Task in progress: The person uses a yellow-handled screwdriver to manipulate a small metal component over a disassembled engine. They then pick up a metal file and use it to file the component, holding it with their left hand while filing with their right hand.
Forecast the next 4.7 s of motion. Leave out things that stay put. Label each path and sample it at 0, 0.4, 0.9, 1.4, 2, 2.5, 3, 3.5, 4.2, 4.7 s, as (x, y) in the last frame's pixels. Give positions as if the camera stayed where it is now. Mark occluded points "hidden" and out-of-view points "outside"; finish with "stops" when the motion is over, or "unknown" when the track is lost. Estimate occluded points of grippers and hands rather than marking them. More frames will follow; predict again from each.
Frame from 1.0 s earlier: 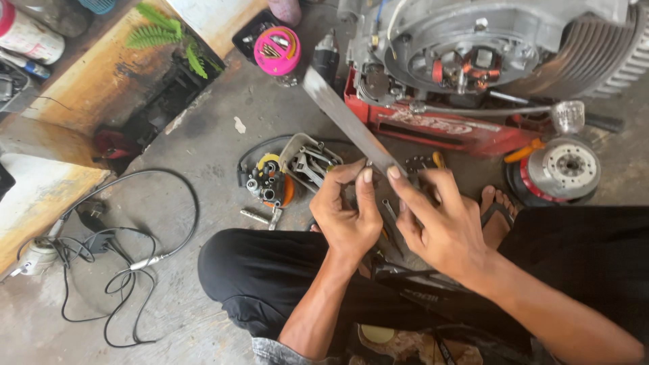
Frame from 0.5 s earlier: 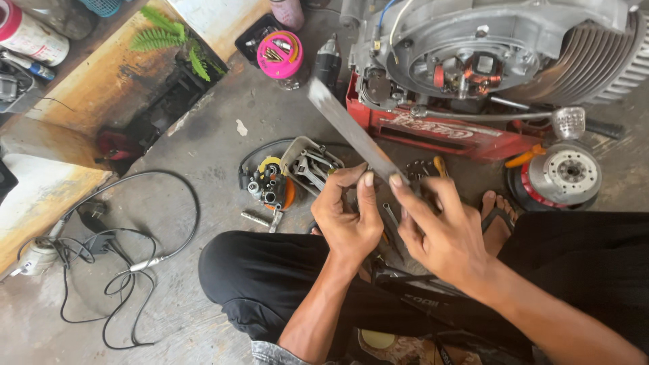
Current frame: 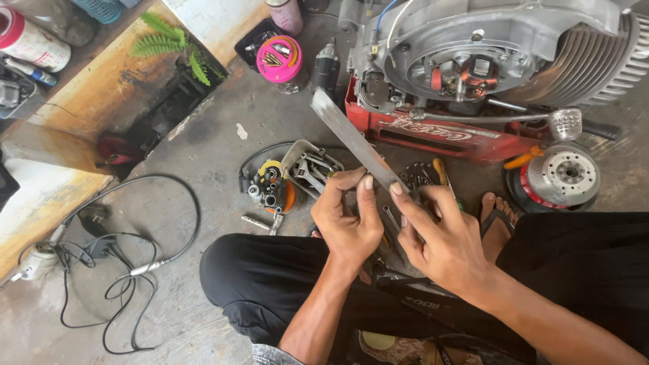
flat metal file: (359, 145) (353, 134) (356, 140) (359, 147) (356, 145) (360, 145) (359, 137) (355, 132) (360, 146) (359, 136)

